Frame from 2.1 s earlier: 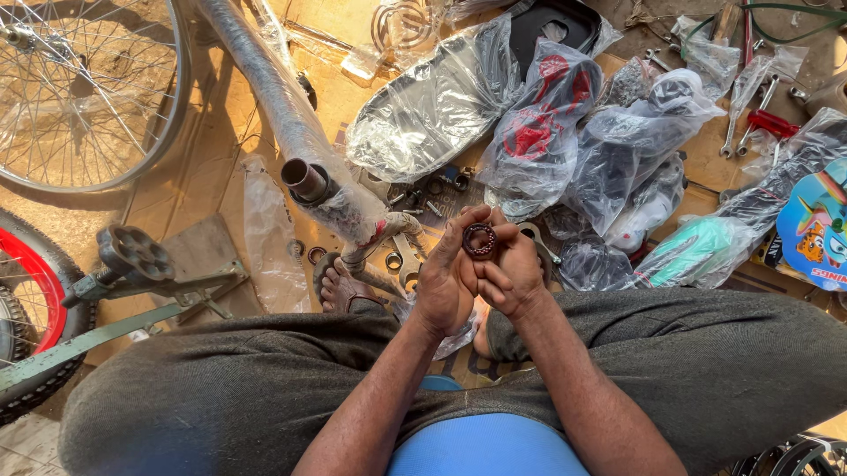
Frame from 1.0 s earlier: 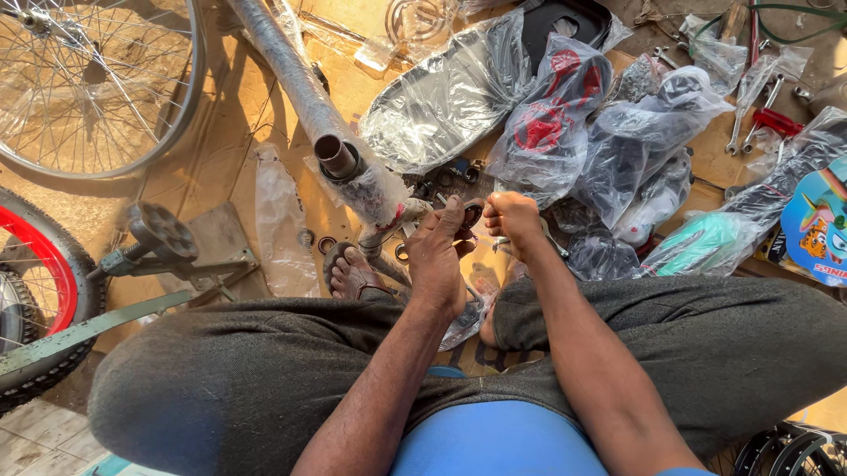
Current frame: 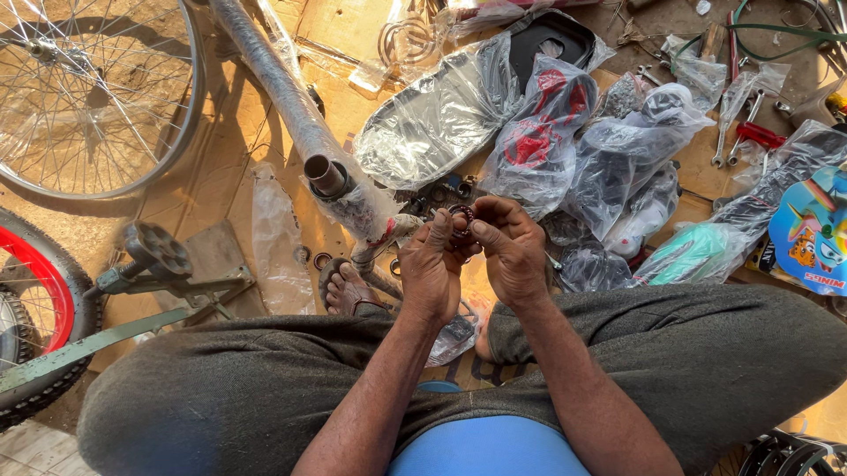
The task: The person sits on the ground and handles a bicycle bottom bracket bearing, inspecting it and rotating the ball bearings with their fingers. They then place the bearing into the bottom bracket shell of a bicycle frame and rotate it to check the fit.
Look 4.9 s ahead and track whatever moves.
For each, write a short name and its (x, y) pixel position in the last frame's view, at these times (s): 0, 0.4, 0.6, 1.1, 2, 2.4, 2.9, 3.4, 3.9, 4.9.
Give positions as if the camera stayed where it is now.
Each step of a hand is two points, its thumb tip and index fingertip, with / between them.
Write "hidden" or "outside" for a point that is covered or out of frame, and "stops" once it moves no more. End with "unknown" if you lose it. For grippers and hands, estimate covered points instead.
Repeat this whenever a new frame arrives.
right hand: (478, 227)/(481, 203) (475, 231)/(480, 206) (481, 229)/(482, 203) (479, 226)/(481, 203) (480, 216)/(482, 204) (479, 211)/(481, 201) (485, 206)/(479, 196) (480, 202)/(475, 193) stops

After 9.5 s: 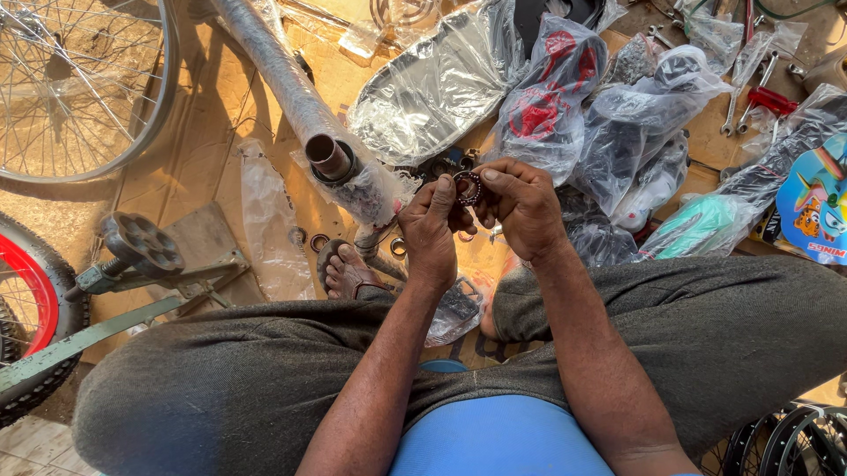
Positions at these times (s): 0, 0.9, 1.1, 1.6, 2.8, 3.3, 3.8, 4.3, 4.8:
caged ball bearing ring: (466, 188) (465, 190) (464, 189) (465, 188) (475, 183) (479, 188) (474, 195) (482, 200) (474, 200)
left hand: (441, 180)/(464, 189) (436, 174)/(461, 193) (435, 175)/(461, 191) (438, 179)/(460, 192) (457, 191)/(471, 186) (465, 198)/(477, 191) (448, 187)/(470, 195) (468, 192)/(483, 200) (456, 188)/(472, 202)
right hand: (491, 172)/(478, 176) (495, 174)/(479, 180) (490, 198)/(486, 181) (487, 200)/(484, 181) (490, 195)/(493, 168) (509, 188)/(500, 165) (558, 178)/(504, 148) (524, 188)/(490, 156) (548, 171)/(494, 157)

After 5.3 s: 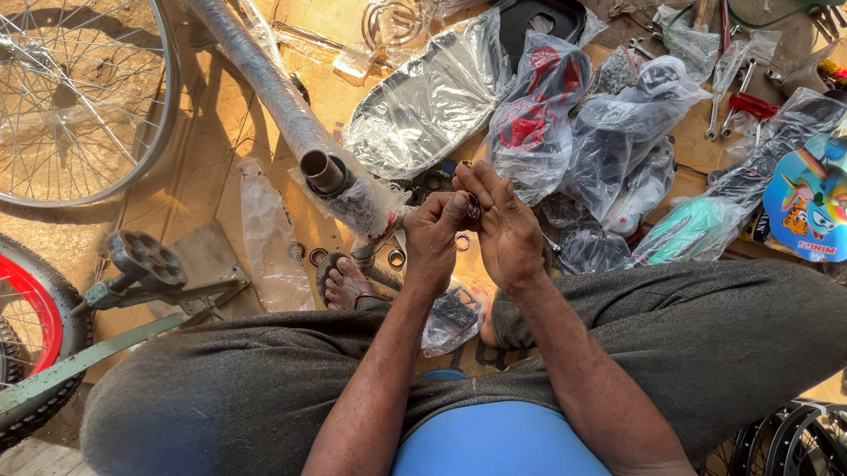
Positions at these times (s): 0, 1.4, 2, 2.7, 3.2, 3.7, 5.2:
caged ball bearing ring: hidden (516, 174) (509, 192) (496, 188) (492, 187) (494, 186) hidden
right hand: (514, 182)/(476, 163) (505, 180)/(516, 162) (529, 189)/(515, 177) (507, 191)/(499, 175) (501, 193)/(498, 176) (506, 190)/(502, 174) (492, 206)/(483, 175)

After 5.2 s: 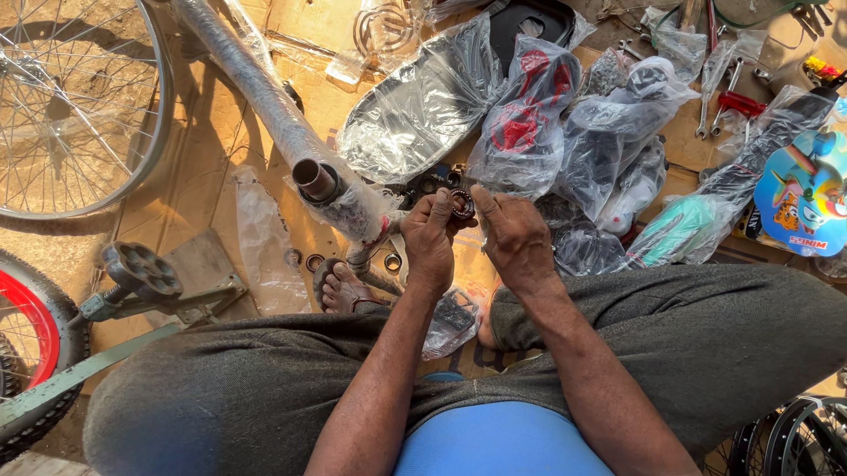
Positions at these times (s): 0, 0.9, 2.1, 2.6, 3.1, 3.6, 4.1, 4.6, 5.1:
caged ball bearing ring: hidden (486, 202) (482, 209) (491, 208) (488, 209) (486, 211) (508, 225) (509, 227) hidden
left hand: (440, 194)/(456, 206) (460, 200)/(471, 207) (464, 203)/(473, 205) (452, 199)/(468, 205) (446, 198)/(461, 203) (447, 197)/(458, 198) (460, 200)/(469, 200) (451, 200)/(463, 203) (433, 193)/(450, 201)
right hand: (483, 212)/(474, 182) (505, 196)/(494, 186) (487, 207)/(484, 195) (498, 208)/(499, 195) (490, 213)/(484, 200) (496, 215)/(499, 189) (484, 216)/(493, 210) (488, 221)/(492, 217) (479, 224)/(477, 209)

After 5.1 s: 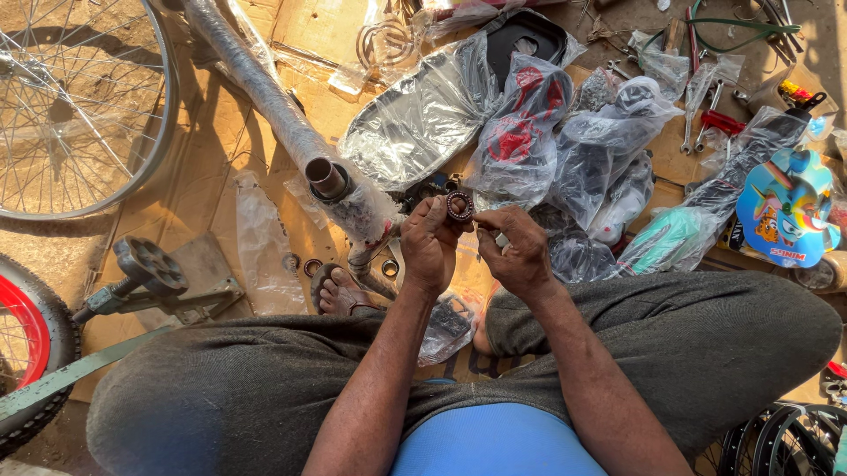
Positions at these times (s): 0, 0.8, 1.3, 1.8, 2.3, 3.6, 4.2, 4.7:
caged ball bearing ring: (458, 206) (459, 210) (461, 211) (463, 218) (465, 218) (491, 232) (489, 234) (518, 260)
caged ball bearing ring: hidden hidden hidden (511, 214) (512, 212) (402, 109) (458, 188) (437, 232)
left hand: (434, 198)/(451, 207) (432, 196)/(453, 207) (434, 197)/(453, 207) (436, 198)/(456, 207) (440, 199)/(461, 209) (474, 212)/(486, 228) (470, 215)/(485, 230) (511, 233)/(519, 259)
right hand: (478, 229)/(477, 214) (485, 230)/(476, 205) (489, 228)/(488, 201) (536, 210)/(525, 198) (534, 202)/(528, 192) (421, 93)/(419, 85) (478, 168)/(467, 163) (456, 216)/(434, 207)

